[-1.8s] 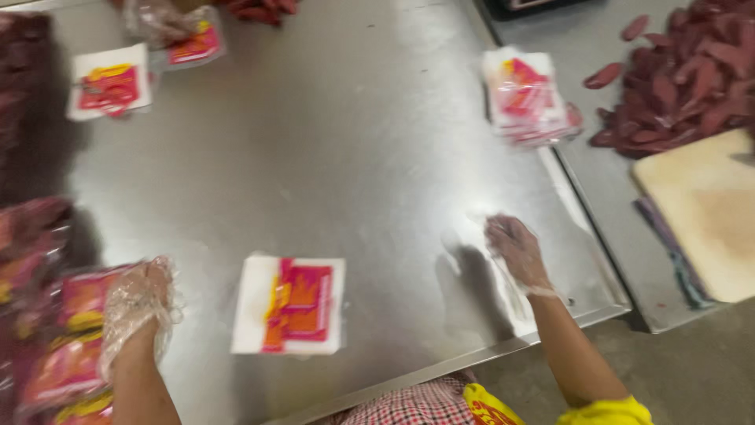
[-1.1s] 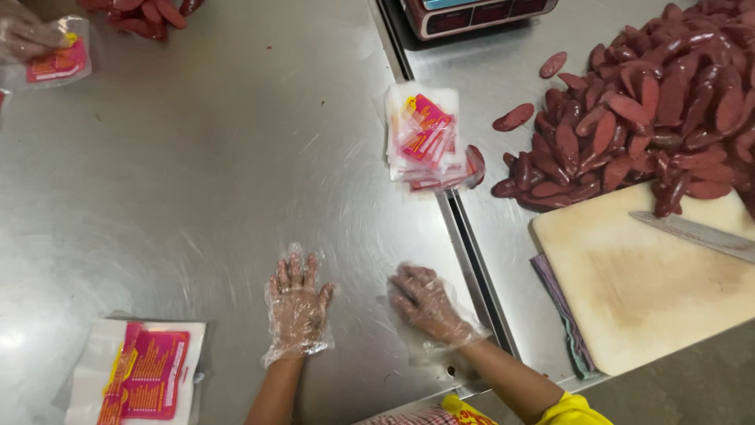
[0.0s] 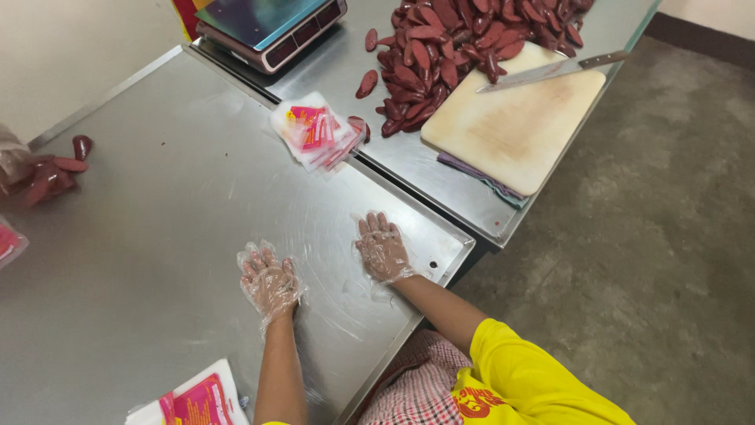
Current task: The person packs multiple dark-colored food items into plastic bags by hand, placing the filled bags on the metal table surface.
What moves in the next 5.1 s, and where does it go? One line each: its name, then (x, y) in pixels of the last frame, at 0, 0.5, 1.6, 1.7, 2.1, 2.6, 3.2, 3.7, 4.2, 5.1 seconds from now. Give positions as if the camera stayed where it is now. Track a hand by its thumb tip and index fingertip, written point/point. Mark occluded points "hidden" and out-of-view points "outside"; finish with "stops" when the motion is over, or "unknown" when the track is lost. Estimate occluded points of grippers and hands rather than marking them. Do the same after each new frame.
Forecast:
clear plastic bag with pink label: (201, 403) (201, 403) (201, 403) (201, 403) (201, 403) (226, 411) (204, 410) (300, 317) (327, 273) (324, 293)
left hand: (286, 260)/(262, 248) (279, 269)/(261, 260) (339, 318)/(326, 293) (332, 308)/(325, 295) (304, 337)/(303, 337) (256, 395)/(222, 394) outside/(214, 423) (285, 334)/(283, 326) (308, 300)/(302, 288) (369, 261)/(335, 249)
right hand: (359, 244)/(363, 222) (364, 257)/(355, 236) (378, 242)/(358, 224) (381, 237)/(359, 227) (373, 251)/(367, 246) (386, 237)/(382, 230) (346, 309)/(329, 285) (322, 292)/(314, 293) (356, 248)/(346, 244) (396, 275)/(386, 268)

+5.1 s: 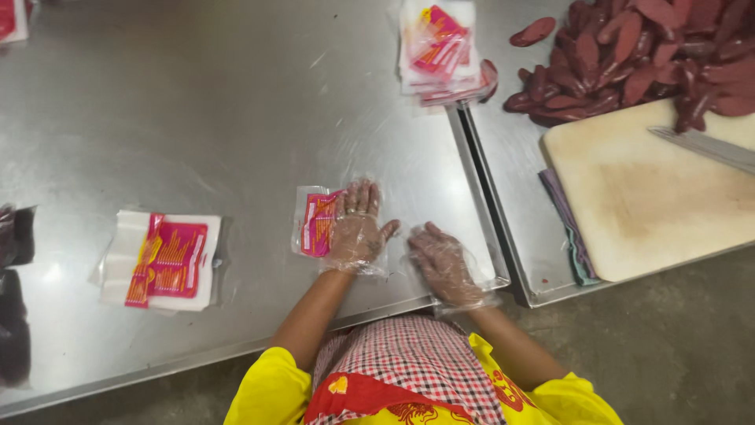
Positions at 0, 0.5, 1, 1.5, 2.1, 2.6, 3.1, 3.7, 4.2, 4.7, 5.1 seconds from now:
clear plastic bag with pink label: (333, 224) (328, 228) (270, 231) (296, 253) (303, 226) (330, 239) (319, 228) (311, 234) (310, 232) (309, 231) (316, 232)
left hand: (398, 223)/(375, 185) (367, 216)/(362, 200) (352, 263)/(341, 233) (358, 256)/(333, 224) (330, 234)/(320, 208) (356, 245)/(342, 214) (346, 240)/(307, 201) (366, 250)/(348, 210) (367, 243)/(350, 207) (336, 230)/(330, 209) (358, 265)/(356, 237)
right hand: (414, 254)/(410, 240) (412, 252)/(410, 239) (408, 230)/(406, 210) (405, 236)/(403, 220) (415, 245)/(418, 224) (416, 250)/(416, 224) stops

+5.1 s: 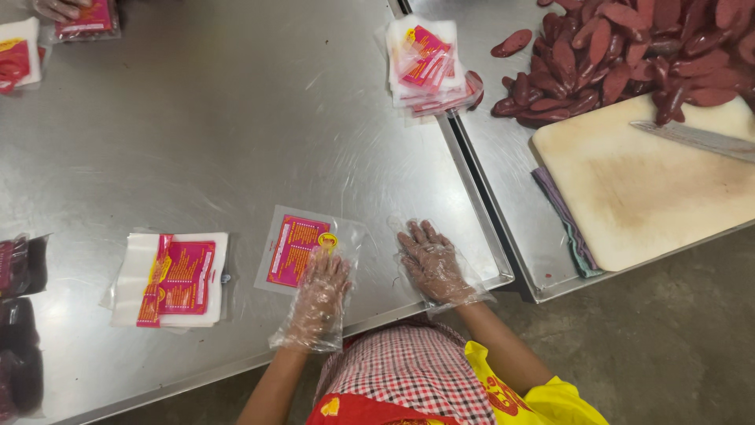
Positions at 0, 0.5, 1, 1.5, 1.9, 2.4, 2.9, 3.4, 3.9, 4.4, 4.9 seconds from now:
clear plastic bag with pink label: (307, 253) (302, 253) (304, 253) (302, 255) (300, 253) (304, 250) (251, 248) (228, 197) (259, 129) (328, 221) (284, 251)
long dark red sausage slice: hidden hidden hidden hidden hidden hidden (264, 138) (264, 138) (298, 162) (365, 264) (367, 275)
left hand: (349, 282)/(346, 256) (339, 267)/(334, 242) (337, 269)/(333, 259) (348, 272)/(334, 235) (348, 272)/(335, 238) (340, 265)/(335, 236) (232, 252)/(226, 232) (212, 189)/(197, 179) (283, 104)/(287, 100) (352, 201)/(356, 189) (326, 268)/(310, 237)
right hand: (404, 261)/(401, 235) (406, 263)/(401, 236) (405, 264)/(400, 238) (404, 264)/(399, 237) (403, 264)/(398, 237) (407, 261)/(403, 235) (415, 205)/(417, 184) (313, 79)/(318, 62) (328, 107)/(296, 80) (376, 207)/(370, 182) (385, 268)/(383, 250)

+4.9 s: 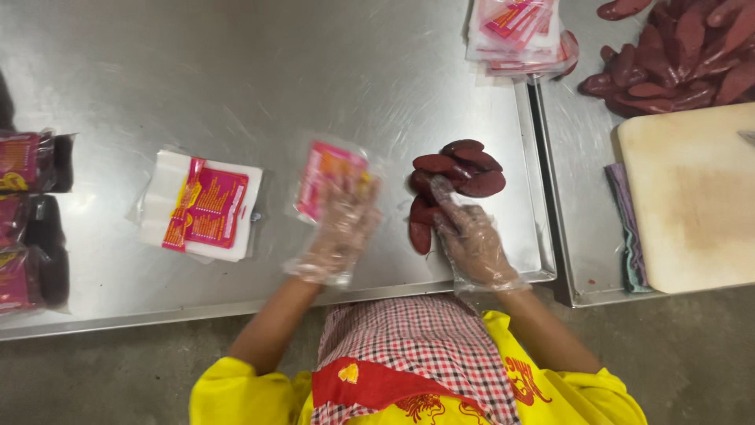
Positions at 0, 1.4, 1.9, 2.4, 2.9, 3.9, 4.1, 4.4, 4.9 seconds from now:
clear plastic bag with pink label: (336, 184) (334, 199) (337, 192) (341, 191) (345, 198) (351, 215) stops
long dark red sausage slice: (421, 229) (439, 250) (425, 236) stops
wide oval sausage slice: (481, 184) (481, 184) (481, 184) (481, 184) (481, 184) (474, 185) (475, 193) (482, 212) (395, 217)
left hand: (381, 211)/(370, 173) (431, 241)/(419, 199) (394, 215)/(382, 182) (393, 217)/(380, 185) (382, 229)/(385, 199) (376, 222)/(382, 203) (389, 238)/(388, 199) (384, 223)/(377, 191) (389, 227)/(385, 197)
right hand: (444, 225)/(445, 205) (450, 246)/(445, 250) (442, 222)/(446, 212) (438, 222)/(437, 209) (390, 239)/(384, 229) (448, 209)/(426, 195) (467, 199)/(466, 182) (483, 221)/(488, 208) (397, 223)/(391, 216)

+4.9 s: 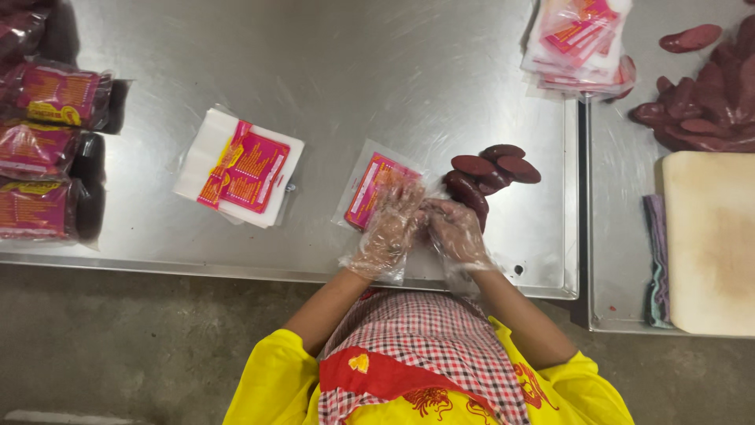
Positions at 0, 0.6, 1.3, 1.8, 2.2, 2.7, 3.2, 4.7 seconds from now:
oval red sausage slice: (473, 165) (473, 165) (491, 173) hidden hidden hidden hidden hidden
oval red sausage slice: (519, 169) (519, 169) (519, 169) (519, 169) (519, 169) (506, 170) (495, 186) hidden
glossy dark sausage slice: (465, 190) (465, 190) (465, 190) (465, 190) (465, 190) (465, 190) (465, 190) (448, 216)
left hand: (419, 215)/(421, 185) (411, 205)/(415, 181) (411, 206)/(413, 180) (419, 213)/(427, 186) (411, 199)/(418, 184) (405, 203)/(404, 185) (421, 207)/(417, 180) (442, 209)/(441, 177)
right hand: (427, 214)/(421, 206) (417, 217)/(408, 209) (476, 183)/(478, 173) (408, 205)/(401, 187) (435, 201)/(432, 199) (493, 181)/(502, 171) (490, 199)/(488, 193) (455, 208)/(453, 198)

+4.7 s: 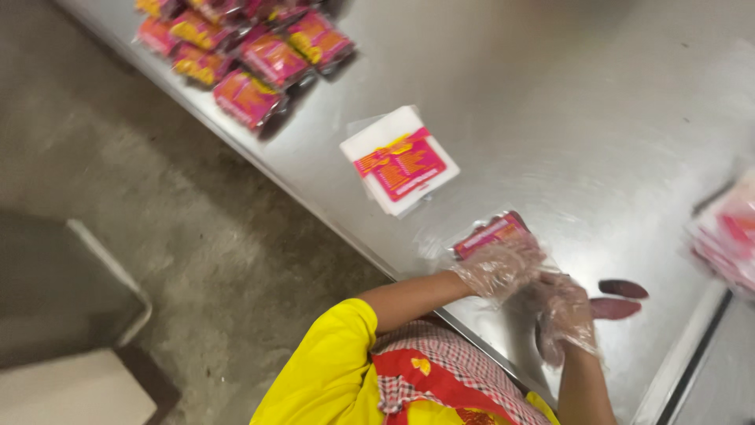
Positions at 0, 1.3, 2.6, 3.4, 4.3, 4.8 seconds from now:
clear plastic bag with pink label: (495, 244) (479, 238) (479, 238) (482, 229) (485, 237) (478, 238)
long dark red sausage slice: hidden hidden (585, 316) (602, 296) stops
tapered dark red sausage slice: (613, 308) (613, 308) (613, 308) (584, 266) (640, 320) (640, 320)
curved dark red sausage slice: hidden hidden (675, 322) (635, 319) stops
left hand: (535, 277)/(547, 251) (591, 338)/(608, 294) (536, 323)/(547, 310) (526, 276)/(537, 228) (516, 267)/(525, 238) (512, 261)/(528, 236)
right hand: (546, 283)/(546, 275) (608, 303)/(616, 278) (558, 324)/(551, 303) (581, 280)/(579, 260) (531, 291)/(533, 274) (493, 277)/(487, 268)

